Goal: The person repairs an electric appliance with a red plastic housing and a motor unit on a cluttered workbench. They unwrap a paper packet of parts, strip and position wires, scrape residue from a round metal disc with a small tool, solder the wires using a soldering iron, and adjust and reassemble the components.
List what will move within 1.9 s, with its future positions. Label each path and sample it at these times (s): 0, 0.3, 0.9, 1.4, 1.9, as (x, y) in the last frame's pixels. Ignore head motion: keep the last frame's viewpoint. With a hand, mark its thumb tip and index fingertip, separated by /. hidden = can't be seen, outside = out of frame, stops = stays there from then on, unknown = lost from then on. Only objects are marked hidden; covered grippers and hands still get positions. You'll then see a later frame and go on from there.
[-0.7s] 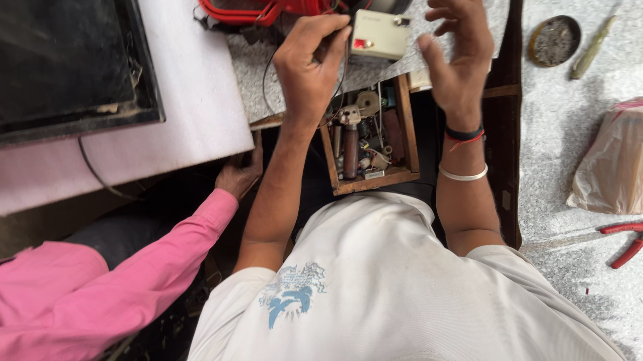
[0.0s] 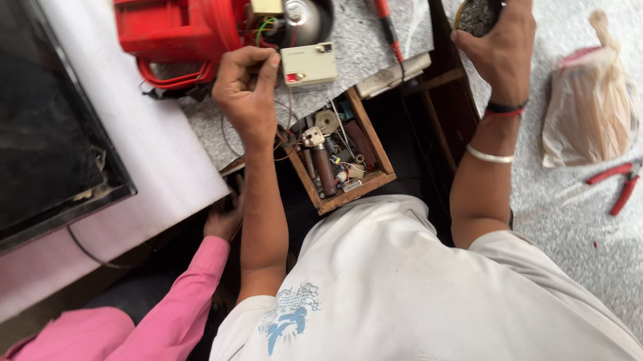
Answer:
round metal tin of soldering flux: (477, 17) (342, 38) (272, 58) (276, 48) (272, 50)
thin green and dark appliance wires: (266, 34) (269, 29) (273, 35) (280, 43) (271, 37)
left hand: (274, 56)/(263, 51) (267, 50)/(262, 38) (267, 44)/(259, 36) (272, 46)/(267, 39) (260, 35)/(247, 30)
right hand: (450, 37)/outside (347, 72)/outside (288, 93)/outside (289, 78)/outside (286, 79)/outside

